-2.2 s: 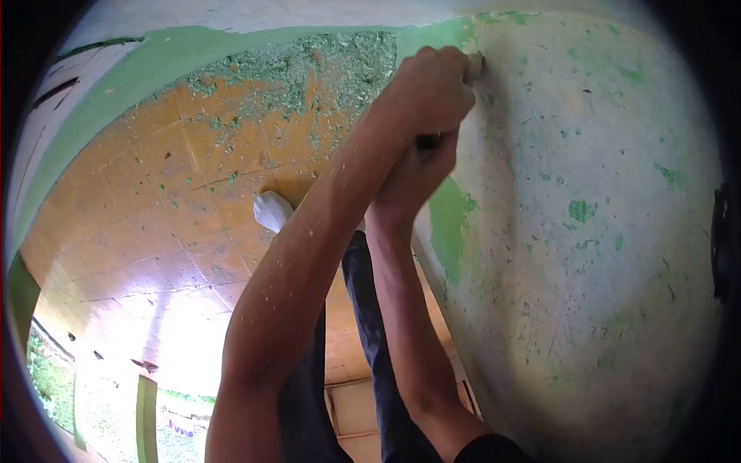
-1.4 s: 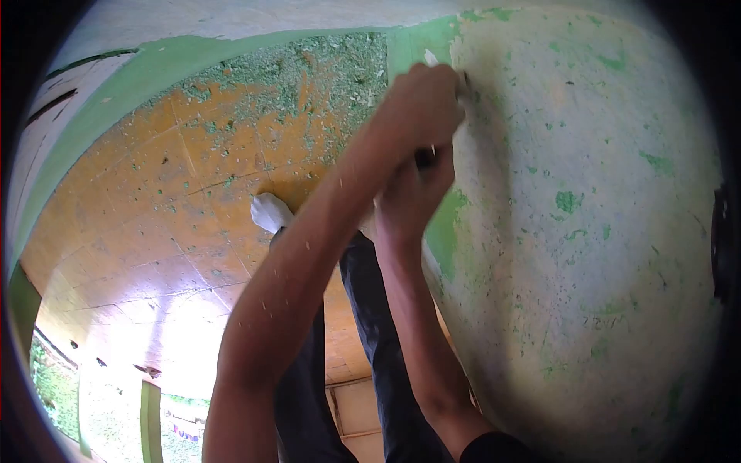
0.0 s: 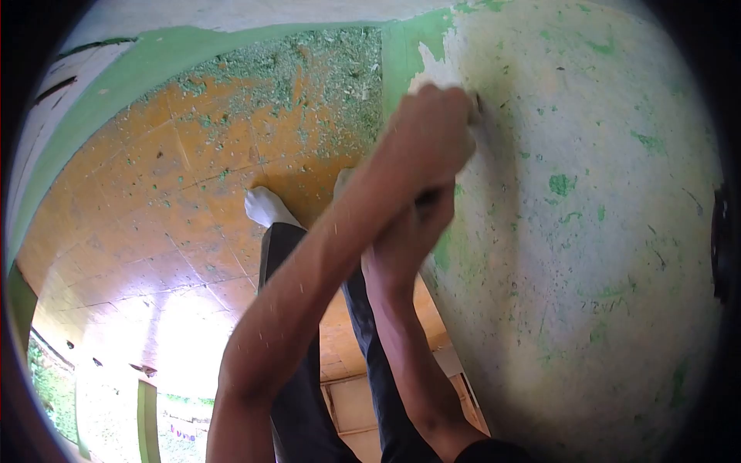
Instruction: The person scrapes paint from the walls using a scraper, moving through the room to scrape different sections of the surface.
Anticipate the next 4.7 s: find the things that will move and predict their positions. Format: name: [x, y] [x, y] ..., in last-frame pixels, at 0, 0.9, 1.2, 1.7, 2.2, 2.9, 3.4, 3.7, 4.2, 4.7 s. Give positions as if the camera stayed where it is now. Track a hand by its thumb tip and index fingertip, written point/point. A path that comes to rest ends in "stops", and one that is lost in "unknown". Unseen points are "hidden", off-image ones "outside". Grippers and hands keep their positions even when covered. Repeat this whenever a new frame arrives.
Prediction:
paint scraper with dark handle: [430, 192] [429, 174] [432, 180] [420, 145] [305, 275] [255, 268] [242, 273] [239, 217] [419, 73] [422, 57]
folded piece of sandpaper: [471, 103] [463, 98] [462, 103] [445, 81] [287, 236] [267, 313] [250, 304] [314, 295] hidden hidden
left hand: [452, 139]/[451, 132] [453, 119]/[449, 114] [455, 119]/[447, 113] [440, 97]/[431, 104] [291, 246]/[291, 227] [262, 261]/[261, 238] [233, 273]/[248, 244] [249, 212]/[234, 158] [436, 75]/[443, 29] [435, 60]/[445, 26]
right hand: [396, 156]/[415, 146] [411, 144]/[428, 125] [409, 161]/[421, 135] [399, 127]/[416, 102] [303, 289]/[305, 267] [265, 328]/[255, 301] [254, 318]/[260, 307] [316, 292]/[321, 288] [294, 273]/[299, 267] [302, 253]/[306, 247]

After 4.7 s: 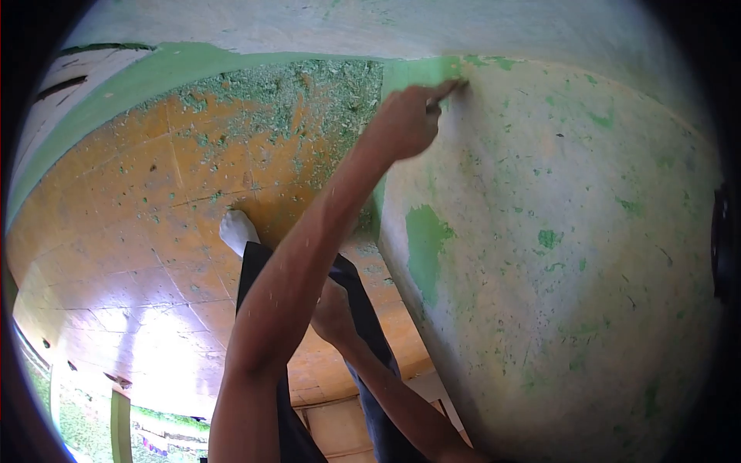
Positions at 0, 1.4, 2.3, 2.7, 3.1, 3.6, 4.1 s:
paint scraper with dark handle: [430, 106] [440, 99] [461, 96] [449, 78] [452, 95] [418, 151] [424, 146]
left hand: [441, 111]/[454, 77] [449, 87]/[463, 61] [461, 93]/[458, 81] [450, 79]/[448, 70] [453, 99]/[450, 92] [432, 149]/[436, 106] [436, 146]/[448, 114]
right hand: [298, 287]/[302, 281] [291, 287]/[299, 271] [289, 282]/[300, 260] [288, 283]/[297, 264] [290, 276]/[298, 266] [297, 285]/[303, 278] [286, 283]/[295, 270]

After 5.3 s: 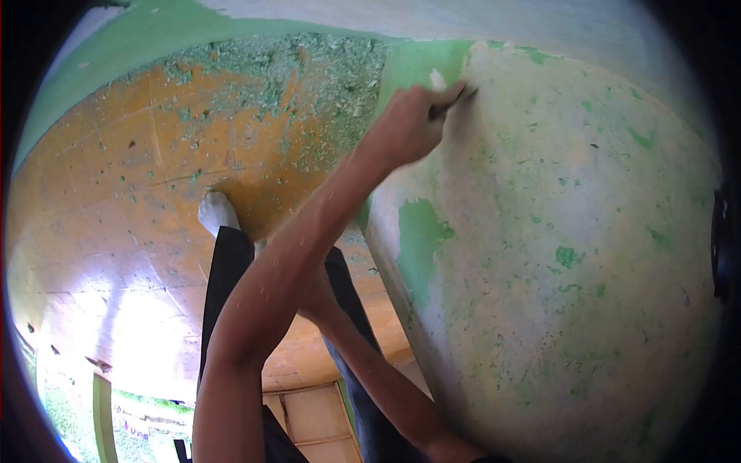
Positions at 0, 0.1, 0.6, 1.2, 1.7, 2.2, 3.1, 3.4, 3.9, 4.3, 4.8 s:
paint scraper with dark handle: [435, 112] [435, 105] [438, 109] [204, 230] [257, 314] [312, 266] [428, 144] [430, 135] [420, 135] [419, 152] [402, 137]
folded piece of sandpaper: [261, 247] [260, 246] [260, 246] [291, 289] [233, 296] [236, 230] [265, 189] [243, 225] [263, 202] [405, 110] [424, 97]
left hand: [441, 103]/[464, 74] [450, 98]/[471, 69] [443, 106]/[465, 77] [221, 210]/[224, 181] [256, 275]/[275, 264] [263, 248]/[276, 212] [286, 196]/[289, 164] [258, 230]/[261, 201] [287, 208]/[286, 183] [426, 132]/[420, 119] [427, 125]/[421, 124]
right hand: [264, 269]/[272, 256] [271, 263]/[279, 251] [265, 271]/[274, 254] [290, 284]/[291, 285] [251, 310]/[255, 298] [297, 281]/[305, 248] [397, 129]/[417, 124] [406, 125]/[424, 121] [393, 130]/[406, 134] [399, 152]/[406, 132] [394, 122]/[402, 105]

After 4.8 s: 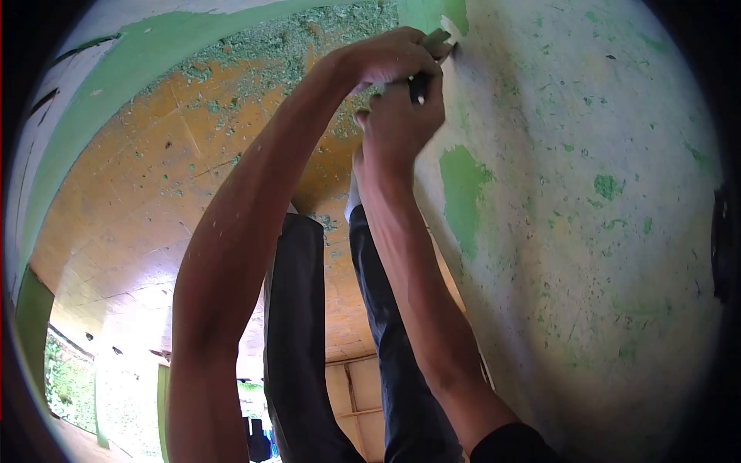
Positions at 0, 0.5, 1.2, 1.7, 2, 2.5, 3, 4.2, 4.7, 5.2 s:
paint scraper with dark handle: [419, 83] [407, 83] [424, 109] [419, 70] [417, 61] [424, 77] [431, 89] [404, 107] [296, 264] [329, 234]
folded piece of sandpaper: [434, 42] [425, 42] [442, 65] [434, 31] [431, 24] [433, 36] [446, 43] [417, 78] [277, 239] [332, 237]
left hand: [442, 68]/[439, 69] [434, 70]/[437, 63] [442, 97]/[437, 88] [442, 59]/[433, 65] [438, 53]/[433, 57] [445, 64]/[443, 64] [447, 70]/[444, 69] [413, 99]/[404, 95] [291, 234]/[299, 233] [325, 199]/[327, 184]
right hand: [403, 68]/[409, 51] [392, 74]/[403, 59] [406, 101]/[417, 79] [397, 66]/[412, 43] [397, 60]/[414, 39] [404, 79]/[414, 60] [408, 86]/[418, 62] [383, 104]/[388, 92] [294, 278]/[292, 251] [329, 253]/[332, 240]

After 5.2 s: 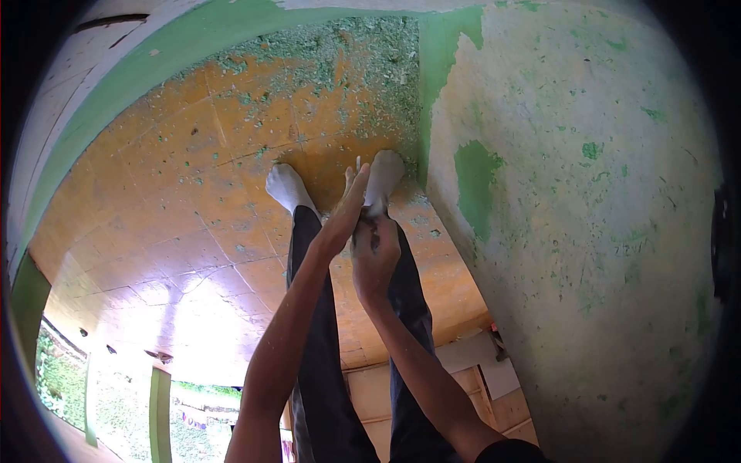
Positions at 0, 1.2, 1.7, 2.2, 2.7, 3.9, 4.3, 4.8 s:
paint scraper with dark handle: [360, 212] [430, 91] [442, 102] [431, 82] [435, 98] [434, 94] [434, 87] [455, 78]
folded piece of sandpaper: [366, 212] [381, 226] [378, 221] [386, 214] [394, 205] [397, 194] [398, 193] [396, 204]
left hand: [358, 181]/[356, 172] [455, 76]/[451, 70] [465, 80]/[460, 72] [456, 62]/[451, 51] [467, 78]/[463, 65] [459, 74]/[456, 59] [457, 68]/[453, 54] [464, 79]/[470, 50]
right hand: [363, 225]/[365, 215] [377, 232]/[370, 222] [372, 229]/[364, 221] [383, 221]/[374, 212] [389, 209]/[382, 201] [393, 197]/[385, 192] [394, 198]/[386, 193] [393, 209]/[386, 206]

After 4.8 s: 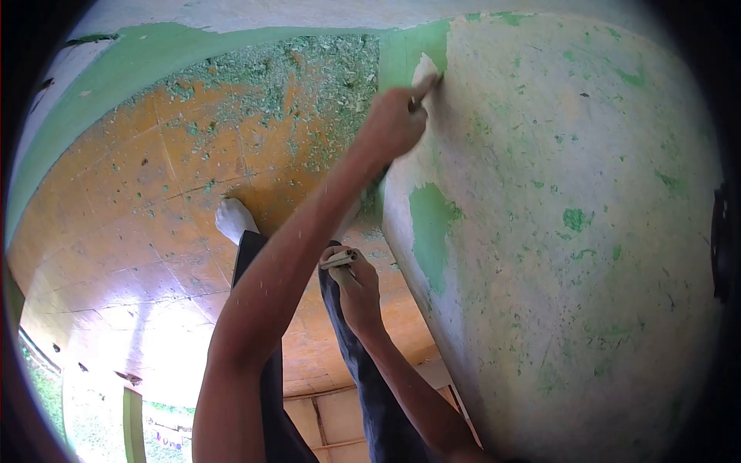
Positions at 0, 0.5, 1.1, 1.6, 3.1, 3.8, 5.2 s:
paint scraper with dark handle: [411, 110] [421, 120] [420, 103] [417, 57] [412, 100] [420, 98] hidden
folded piece of sandpaper: [338, 259] [338, 253] [342, 245] [335, 247] [346, 252] [346, 243] [348, 462]
left hand: [421, 111]/[432, 74] [437, 114]/[456, 78] [430, 105]/[444, 69] [429, 61]/[441, 26] [424, 104]/[438, 72] [421, 106]/[437, 74] [250, 458]/[254, 454]
right hand: [335, 266]/[326, 262] [336, 260]/[326, 254] [336, 253]/[326, 248] [330, 253]/[322, 250] [343, 255]/[335, 253] [337, 253]/[329, 251] outside/[357, 460]

